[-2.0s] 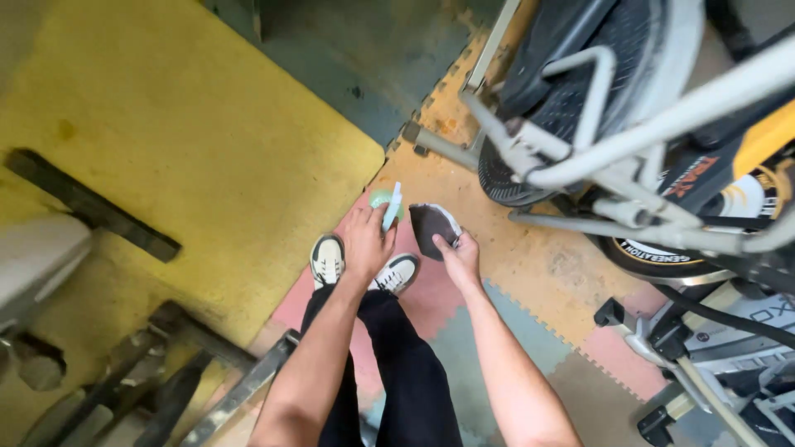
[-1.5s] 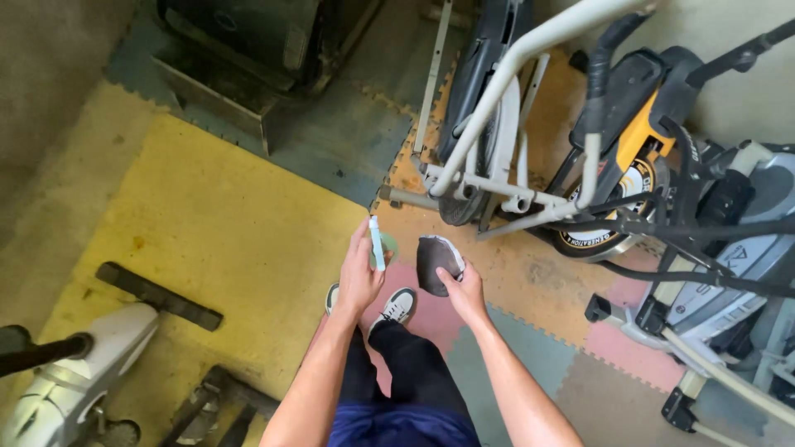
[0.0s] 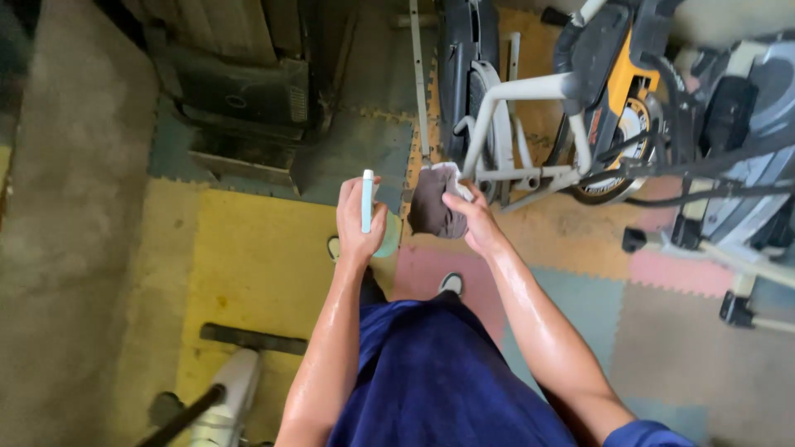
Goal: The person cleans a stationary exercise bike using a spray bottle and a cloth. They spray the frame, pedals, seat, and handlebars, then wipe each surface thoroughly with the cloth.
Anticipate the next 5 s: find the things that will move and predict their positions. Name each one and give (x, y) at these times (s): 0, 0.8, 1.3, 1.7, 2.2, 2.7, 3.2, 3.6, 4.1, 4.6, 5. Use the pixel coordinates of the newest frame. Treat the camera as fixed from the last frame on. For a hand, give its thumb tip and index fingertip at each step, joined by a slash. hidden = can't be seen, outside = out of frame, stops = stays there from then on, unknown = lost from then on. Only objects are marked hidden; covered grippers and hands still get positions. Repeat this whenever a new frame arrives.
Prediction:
green spray bottle: (378, 221) (313, 101) outside outside outside outside outside outside outside outside outside
white and dark purple cloth: (437, 201) (400, 94) (455, 0) outside outside outside outside outside outside outside outside
gray exercise bike with black seat: (478, 106) (478, 106) (478, 106) (478, 106) (478, 106) (478, 106) (478, 106) (454, 115) (468, 121) (471, 115) (486, 98)
left hand: (376, 207)/(375, 181) (321, 87)/(331, 58) outside outside outside outside outside outside outside outside outside
right hand: (448, 199)/(447, 181) (397, 101)/(434, 74) (446, 1)/outside outside outside outside outside outside outside outside outside

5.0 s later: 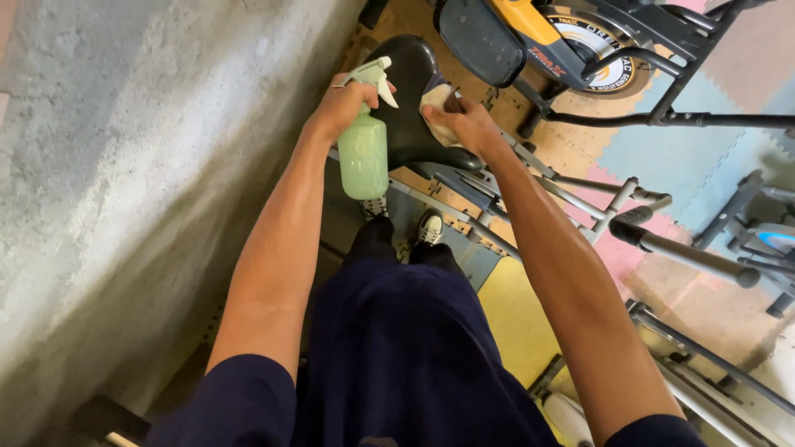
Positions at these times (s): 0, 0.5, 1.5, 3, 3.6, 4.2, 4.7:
green spray bottle: (363, 139) (349, 132) (385, 212) (391, 211) (379, 205) (370, 199) (365, 204)
white and dark purple cloth: (440, 109) (423, 104) (431, 121) (420, 153) (358, 105) (398, 144) (386, 135)
gray exercise bike with black seat: (478, 186) (469, 178) (459, 155) stops
left hand: (372, 100)/(389, 90) (357, 87)/(372, 81) (394, 217)/(386, 193) (394, 211)/(387, 200) (381, 206)/(374, 193) (371, 199)/(365, 185) (366, 202)/(361, 189)
right hand: (427, 109)/(443, 108) (408, 95)/(430, 94) (444, 155)/(443, 113) (420, 170)/(403, 152) (339, 134)/(333, 111) (390, 167)/(375, 144) unknown

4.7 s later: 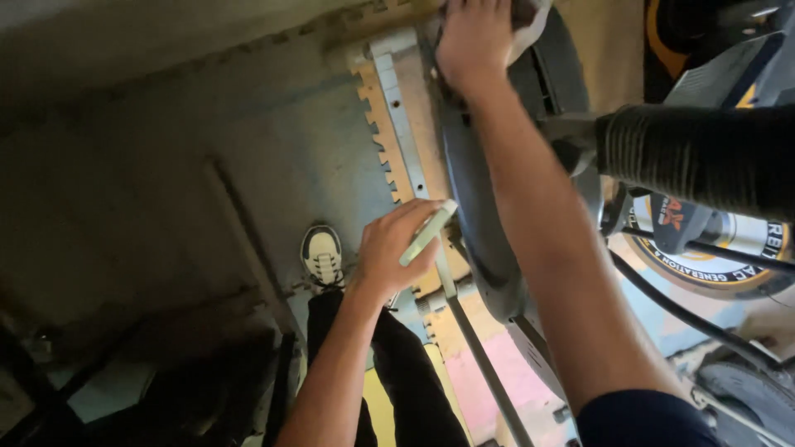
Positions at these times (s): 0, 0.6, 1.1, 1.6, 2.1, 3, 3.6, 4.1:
green spray bottle: (426, 235) (424, 230) (399, 226) (402, 228) (414, 255) (431, 270) (444, 284) (426, 273)
white and dark purple cloth: (531, 142) (518, 107) (477, 28) (484, 157) (494, 201) (501, 233) (479, 198) (472, 227)
left hand: (434, 234)/(441, 202) (431, 233)/(439, 200) (407, 225)/(413, 192) (409, 226)/(413, 196) (422, 256)/(425, 226) (437, 273)/(441, 246) (448, 293)/(449, 265) (431, 279)/(431, 253)

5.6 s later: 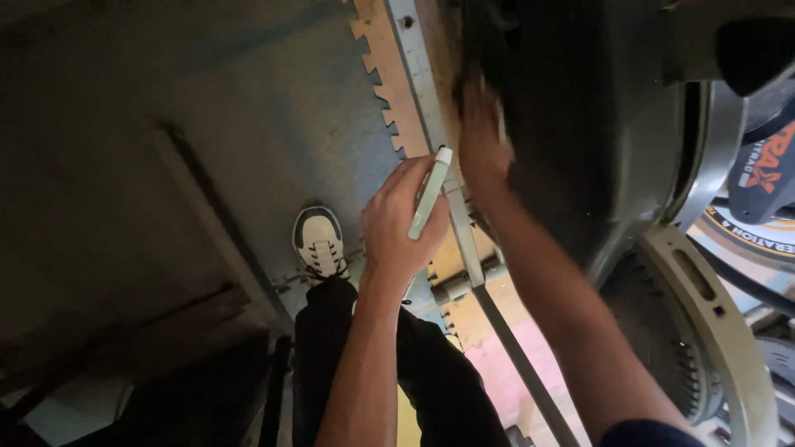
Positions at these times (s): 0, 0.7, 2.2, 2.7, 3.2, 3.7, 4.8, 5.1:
green spray bottle: (429, 195) (428, 190) (392, 168) (405, 164) (397, 158) (399, 165) (465, 274) (459, 268)
white and dark purple cloth: (492, 109) (492, 73) outside (449, 161) outside hidden (482, 259) (454, 203)
left hand: (438, 195)/(436, 157) (438, 189)/(439, 151) (401, 163)/(389, 131) (413, 158)/(401, 126) (400, 157)/(385, 119) (408, 159)/(394, 122) (469, 282)/(466, 258) (465, 275)/(461, 249)
right hand: (482, 109)/(470, 67) (474, 82)/(472, 48) (409, 42)/outside (437, 178)/(457, 145) outside unknown

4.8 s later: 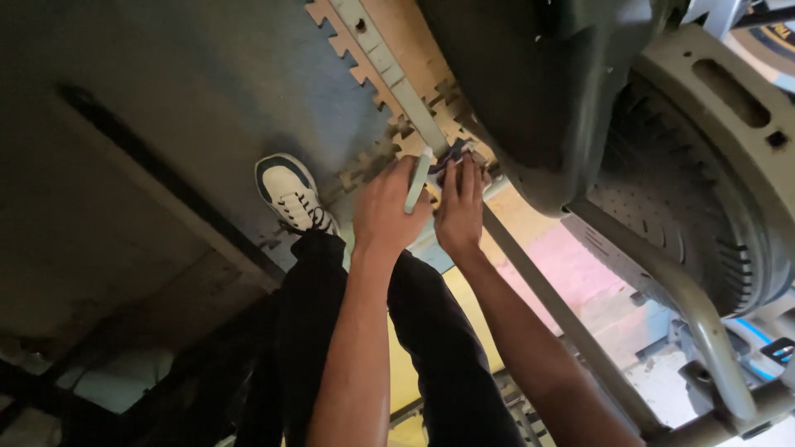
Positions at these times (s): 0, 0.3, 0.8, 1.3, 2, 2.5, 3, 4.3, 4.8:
green spray bottle: (417, 183) (403, 176) (391, 154) (374, 140) (359, 123) (361, 126) (329, 102) (386, 193) (386, 83)
white and dark purple cloth: (457, 164) (399, 99) (412, 108) (349, 20) (439, 110) (439, 12) outside outside outside
left hand: (424, 191)/(416, 163) (412, 183)/(402, 151) (400, 162)/(388, 129) (385, 148)/(369, 116) (367, 126)/(355, 97) (368, 128)/(355, 90) (336, 103)/(324, 65) (399, 189)/(386, 144) (395, 74)/(389, 15)
right hand: (444, 189)/(453, 157) (403, 92)/(416, 49) (417, 103)/(424, 74) (352, 11)/outside (457, 129)/(435, 94) (448, 70)/(431, 28) (436, 9)/outside outside outside

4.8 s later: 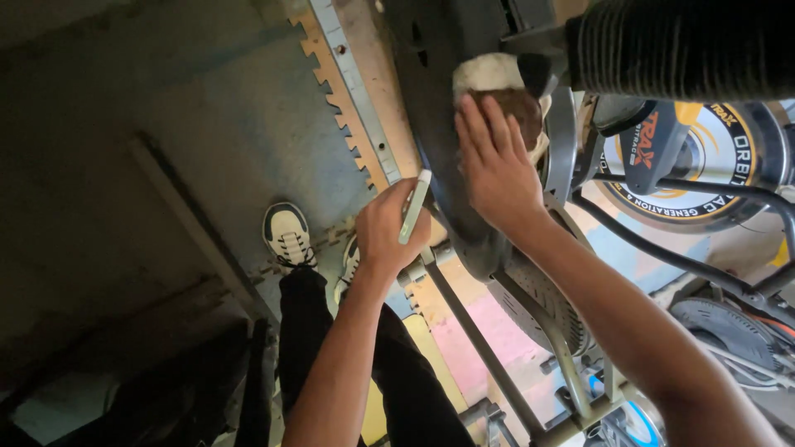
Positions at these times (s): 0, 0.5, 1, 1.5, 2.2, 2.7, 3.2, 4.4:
green spray bottle: (414, 209) (391, 210) (404, 211) (418, 232) (451, 286) (435, 321) (423, 369) (402, 363)
white and dark purple cloth: (499, 99) (475, 6) (497, 119) (477, 77) (490, 244) (490, 213) (468, 282) (462, 309)
left hand: (419, 206)/(420, 181) (399, 206)/(399, 184) (413, 210)/(413, 190) (430, 231)/(430, 206) (458, 287)/(459, 263) (439, 326)/(443, 300) (429, 373)/(430, 350) (427, 357)/(425, 343)
right hand: (463, 163)/(462, 115) (415, 11)/outside (461, 150)/(462, 102) (445, 104)/(449, 46) (461, 266)/(473, 239) (471, 240)/(472, 211) (452, 301)/(448, 285) (463, 330)/(476, 308)

